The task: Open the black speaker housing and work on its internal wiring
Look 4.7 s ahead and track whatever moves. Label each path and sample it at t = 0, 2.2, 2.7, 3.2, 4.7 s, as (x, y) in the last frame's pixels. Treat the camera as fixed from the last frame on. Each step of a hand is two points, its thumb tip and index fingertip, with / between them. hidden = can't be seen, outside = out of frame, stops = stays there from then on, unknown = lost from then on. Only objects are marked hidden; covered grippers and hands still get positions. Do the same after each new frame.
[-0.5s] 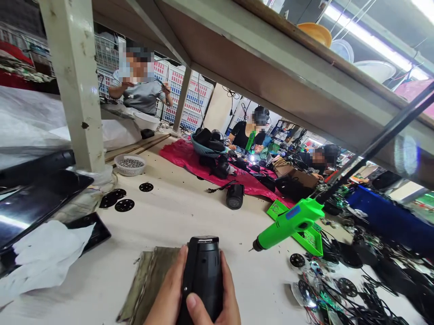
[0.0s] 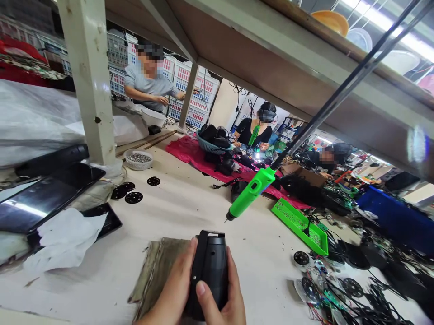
black speaker housing: (208, 274) (214, 267) hidden hidden (204, 264)
green electric screwdriver: (251, 193) outside outside outside (309, 236)
left hand: (197, 239)/(207, 243) (211, 263)/(214, 272) unknown
right hand: (205, 279)/(226, 252) outside/(340, 283) outside/(303, 265) outside/(314, 273) (281, 281)/(295, 261)

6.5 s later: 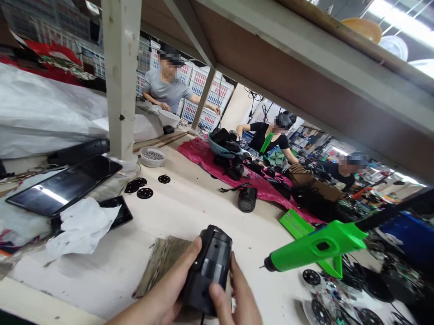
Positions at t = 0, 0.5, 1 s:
green electric screwdriver: (315, 247) (300, 247) outside
left hand: (200, 235)/(221, 250) (207, 241)/(233, 261) (215, 245)/(221, 258)
right hand: (218, 282)/(230, 256) (276, 237)/(286, 224) outside/(293, 286)

